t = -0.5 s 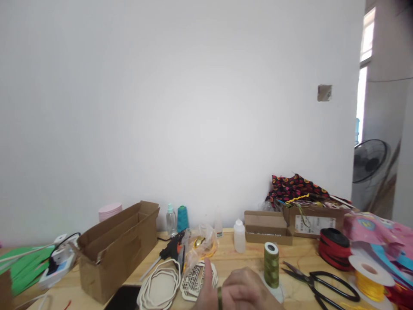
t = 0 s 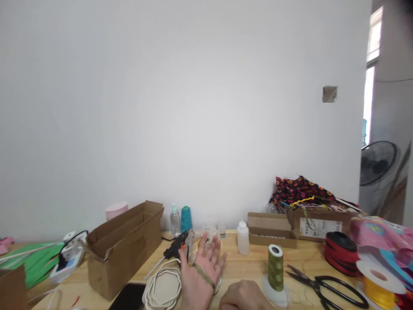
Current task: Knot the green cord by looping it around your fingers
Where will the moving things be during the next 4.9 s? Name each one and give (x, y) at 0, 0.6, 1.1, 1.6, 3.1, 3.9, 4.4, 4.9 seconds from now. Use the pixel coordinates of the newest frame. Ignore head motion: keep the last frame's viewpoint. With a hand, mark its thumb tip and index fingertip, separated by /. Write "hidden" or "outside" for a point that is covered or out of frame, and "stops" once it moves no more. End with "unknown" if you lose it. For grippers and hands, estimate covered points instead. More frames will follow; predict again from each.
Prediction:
green cord: (204, 276) (230, 296) (233, 304) (212, 289) (224, 306) (173, 268) (202, 281) (213, 284)
left hand: (183, 249)/(206, 233) (224, 255)/(242, 258) (226, 264)/(253, 276) (195, 249)/(229, 244) unknown

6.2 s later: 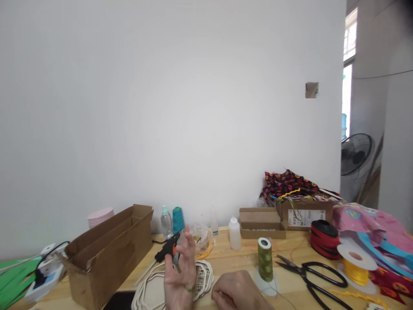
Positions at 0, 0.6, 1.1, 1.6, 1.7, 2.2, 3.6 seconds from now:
green cord: (190, 288) (195, 276) (203, 276) (209, 278) (210, 280) (190, 272) (197, 284)
left hand: (173, 252)/(188, 231) (170, 250)/(195, 227) (184, 248)/(205, 230) (194, 249)/(215, 233) (195, 248)/(216, 233) (167, 251)/(189, 228) (177, 249)/(207, 238)
right hand: (222, 295)/(217, 304) (219, 289)/(210, 284) (216, 292)/(214, 286) (225, 290)/(221, 293) (225, 292)/(220, 295) (224, 281)/(216, 274) (219, 292)/(214, 300)

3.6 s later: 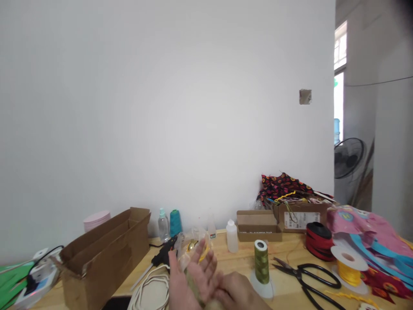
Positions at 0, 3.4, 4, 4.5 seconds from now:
green cord: (194, 288) (192, 280) (206, 289) (218, 295)
left hand: (175, 252)/(204, 241) (191, 251)/(205, 235) (189, 250)/(214, 239) (217, 257)/(236, 252)
right hand: (217, 295)/(212, 303) (199, 263)/(196, 241) (215, 297)/(207, 298) (230, 286)/(230, 291)

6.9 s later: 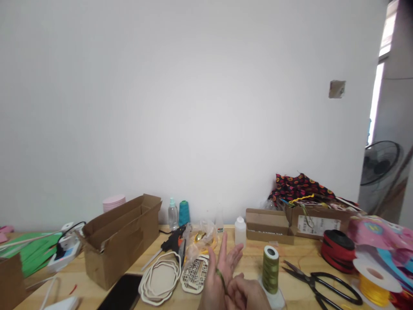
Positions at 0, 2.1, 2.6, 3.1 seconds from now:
green cord: (221, 279) (214, 277) (208, 274) (203, 272)
left hand: (211, 245)/(225, 235) (199, 244)/(217, 228) (186, 240)/(211, 224) (195, 236)/(217, 229)

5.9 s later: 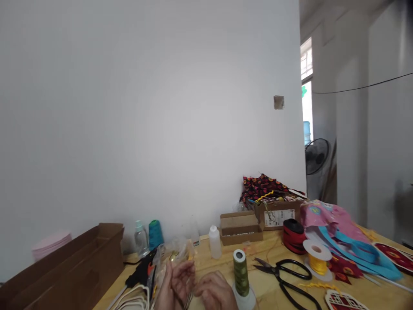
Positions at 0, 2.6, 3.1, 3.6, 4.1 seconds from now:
green cord: (188, 302) hidden hidden hidden (174, 304)
left hand: (177, 257)/(190, 262) (201, 268)/(207, 287) (188, 280)/(202, 289) (189, 277)/(188, 297) (170, 266)/(181, 258)

